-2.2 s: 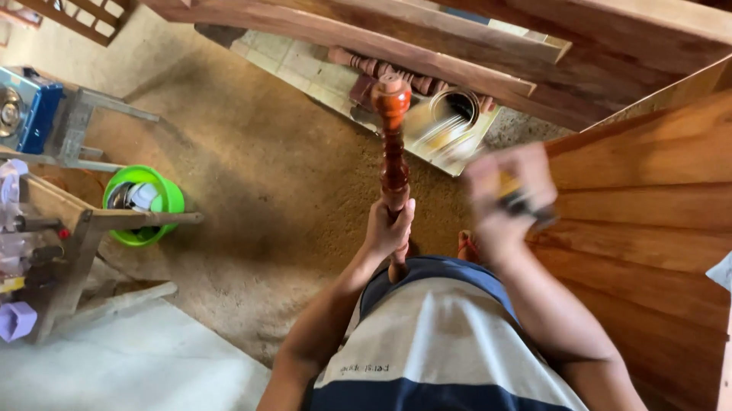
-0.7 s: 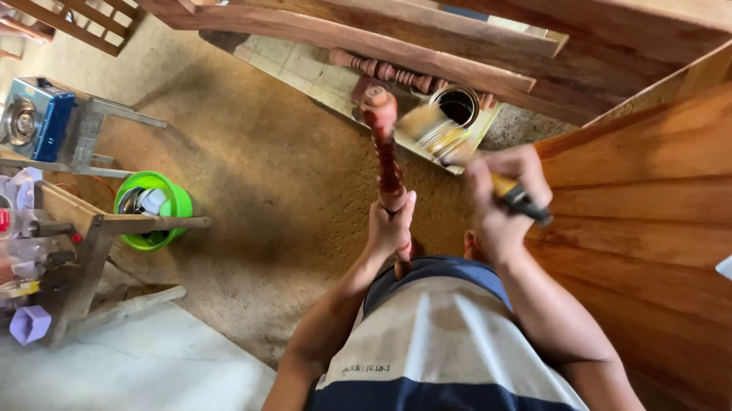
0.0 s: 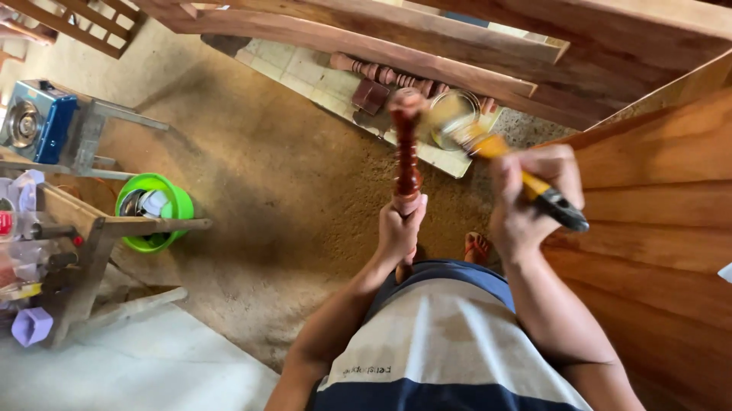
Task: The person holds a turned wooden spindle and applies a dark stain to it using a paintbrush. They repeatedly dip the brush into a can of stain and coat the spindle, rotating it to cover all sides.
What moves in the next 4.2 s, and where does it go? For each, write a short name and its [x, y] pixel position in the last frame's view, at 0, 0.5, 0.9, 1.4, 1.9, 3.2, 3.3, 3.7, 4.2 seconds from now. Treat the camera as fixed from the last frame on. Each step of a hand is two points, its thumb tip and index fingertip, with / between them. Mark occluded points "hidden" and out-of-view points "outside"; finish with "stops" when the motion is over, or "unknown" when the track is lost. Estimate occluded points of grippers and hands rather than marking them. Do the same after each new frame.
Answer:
turned wooden spindle: [407, 185] [401, 149] [389, 151] [394, 193] [394, 180] [374, 195] [373, 197] [384, 197] [377, 195]
yellow-handled paintbrush: [503, 158] [428, 193] [415, 200] [486, 162] [415, 226] [456, 215] [482, 187] [464, 162] [530, 149]
left hand: [424, 203]/[417, 225] [417, 209]/[410, 224] [412, 208]/[404, 224] [422, 213]/[407, 231] [417, 218]/[414, 213] [405, 216]/[396, 233] [407, 215]/[393, 231] [413, 216]/[400, 240] [406, 210]/[394, 224]
right hand: [501, 158]/[510, 165] [418, 197]/[436, 202] [407, 207]/[420, 209] [482, 154]/[488, 166] [403, 234]/[412, 227] [454, 218]/[466, 217] [486, 183]/[494, 182] [469, 158]/[478, 163] [537, 142]/[553, 154]

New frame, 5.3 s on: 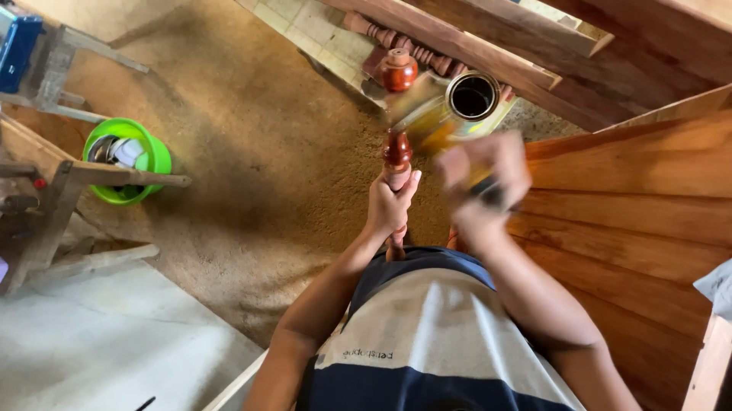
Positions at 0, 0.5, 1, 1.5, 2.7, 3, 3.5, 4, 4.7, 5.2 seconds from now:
turned wooden spindle: [398, 155] [388, 146] outside outside [373, 66] [379, 77] [387, 88] [388, 84] [376, 73] [409, 60]
yellow-handled paintbrush: [452, 148] [484, 200] [531, 215] [525, 217] [496, 151] [475, 161] [476, 149] [443, 179] [540, 84] [481, 85]
left hand: [417, 173]/[406, 194] [411, 207]/[401, 194] [412, 104]/[392, 96] [409, 121]/[382, 100] [413, 166]/[404, 152] [413, 169]/[404, 158] [419, 176]/[411, 169] [423, 184]/[420, 176] [432, 123]/[410, 124] [453, 103]/[432, 105]
right hand: [447, 149]/[459, 146] [486, 202]/[499, 196] [535, 214]/[543, 219] [531, 216]/[538, 222] [496, 150]/[513, 152] [476, 156]/[489, 160] [480, 150]/[492, 156] [444, 186]/[445, 197] [531, 86]/[547, 75] [480, 94]/[479, 79]

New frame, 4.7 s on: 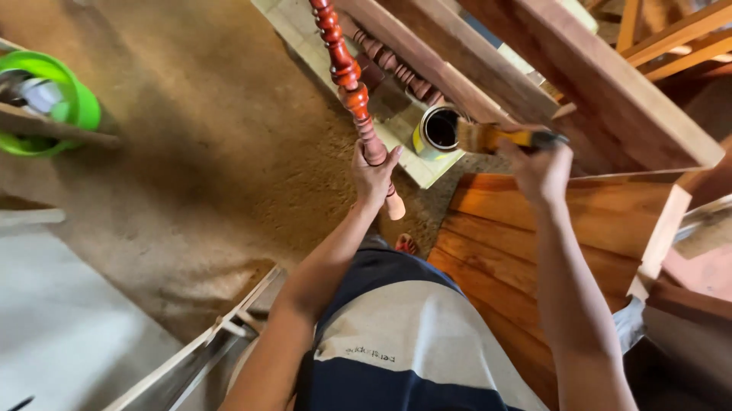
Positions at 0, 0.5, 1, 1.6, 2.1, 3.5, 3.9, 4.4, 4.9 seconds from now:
turned wooden spindle: [352, 89] [386, 81] [405, 75] [409, 76] [387, 70] outside [377, 3] [378, 9] [403, 30]
yellow-handled paintbrush: [503, 138] [450, 122] [465, 116] [473, 120] [540, 132] [530, 191] [427, 197] [457, 199] [456, 203]
left hand: [400, 150]/[378, 147] [422, 133]/[401, 130] [428, 131]/[410, 128] [430, 131]/[413, 129] [412, 131]/[396, 130] [417, 129]/[406, 148] [387, 141]/[378, 135] [406, 153]/[397, 161] [381, 141]/[389, 132]
right hand: [495, 138]/[510, 131] [448, 130]/[448, 116] [456, 121]/[465, 113] [476, 117]/[481, 113] [544, 125]/[554, 128] [533, 195]/[544, 194] [423, 202]/[443, 198] [440, 204]/[455, 203] [398, 225]/[411, 227]

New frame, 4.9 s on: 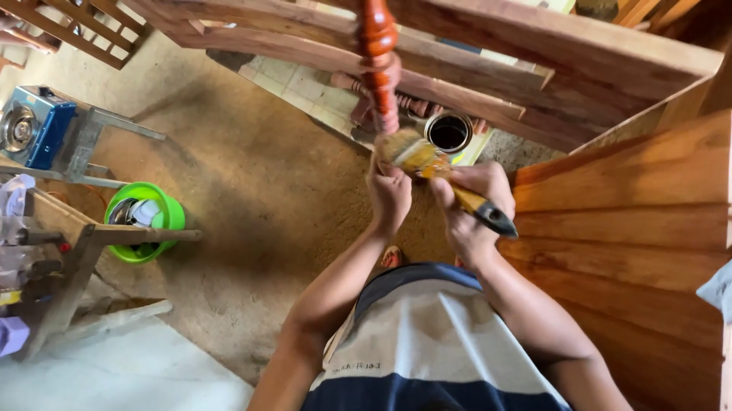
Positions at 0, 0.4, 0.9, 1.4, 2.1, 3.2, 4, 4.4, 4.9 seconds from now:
turned wooden spindle: [380, 62] [364, 62] [367, 76] [359, 83] [312, 75] [345, 61] [351, 78] [348, 88] [355, 94]
yellow-handled paintbrush: [444, 177] [400, 192] [400, 173] [400, 172] [486, 169] [412, 211] [400, 210] [444, 173] [447, 161]
left hand: [389, 156]/[395, 147] [393, 171]/[395, 153] [407, 171]/[385, 149] [405, 173]/[384, 158] [382, 166]/[364, 170] [398, 169]/[390, 174] [382, 182]/[385, 176] [392, 178]/[375, 160] [389, 184]/[375, 167]
right hand: [399, 210]/[411, 209] [406, 184]/[417, 186] [402, 168]/[417, 174] [411, 161]/[431, 167] [485, 167]/[499, 172] [405, 209]/[422, 204] [396, 208]/[412, 206] [428, 181]/[440, 178] [429, 171]/[442, 175]

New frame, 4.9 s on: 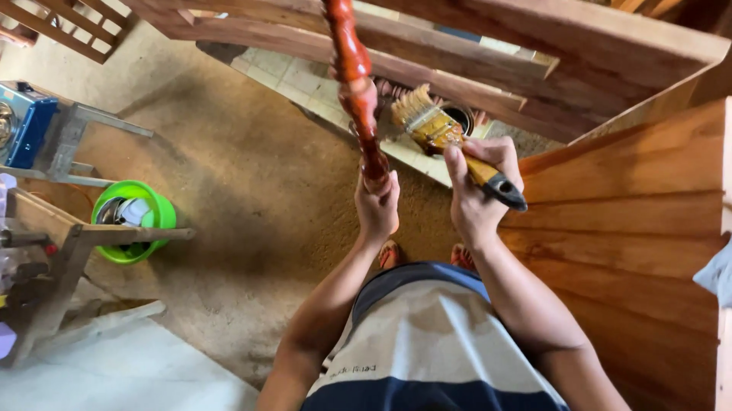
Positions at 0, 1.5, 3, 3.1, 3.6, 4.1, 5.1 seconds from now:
turned wooden spindle: [356, 85] [382, 99] [340, 80] [340, 80] [348, 83] [349, 89] [310, 85]
yellow-handled paintbrush: [457, 147] [460, 161] [436, 199] [463, 170] [441, 175] [445, 170] [413, 200]
left hand: [391, 175]/[377, 158] [391, 179]/[383, 178] [398, 181]/[386, 186] [396, 182]/[390, 185] [400, 172]/[390, 180] [396, 181]/[383, 196] [387, 178]/[377, 183]
right hand: [439, 157]/[451, 162] [457, 150]/[469, 154] [430, 197]/[443, 193] [442, 174]/[455, 177] [439, 183]/[448, 181] [446, 165]/[458, 172] [414, 192]/[429, 190]

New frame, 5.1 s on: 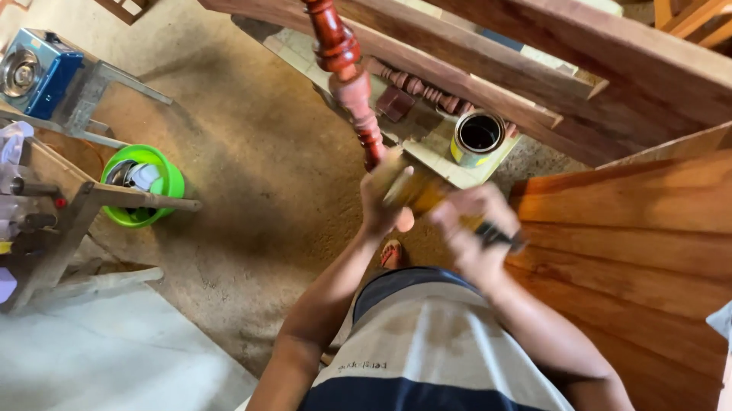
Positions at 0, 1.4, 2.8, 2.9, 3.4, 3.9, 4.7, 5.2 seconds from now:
turned wooden spindle: [347, 73] [356, 57] [367, 103] [387, 95] [374, 99] [359, 111] [371, 106] [424, 99]
yellow-handled paintbrush: [440, 203] [493, 177] [499, 181] [460, 198] [471, 178] [478, 168] [568, 149] [485, 125]
left hand: [409, 178]/[399, 181] [400, 173]/[393, 169] [403, 186]/[393, 185] [403, 180]/[393, 173] [401, 182]/[390, 184] [404, 189]/[397, 192] [424, 162]/[412, 168] [454, 139]/[434, 147]
right hand: [443, 195]/[457, 196] [491, 171]/[505, 175] [492, 176]/[504, 181] [450, 199]/[466, 196] [455, 187]/[465, 197] [468, 172]/[473, 176] [553, 154]/[564, 144] [481, 131]/[479, 122]

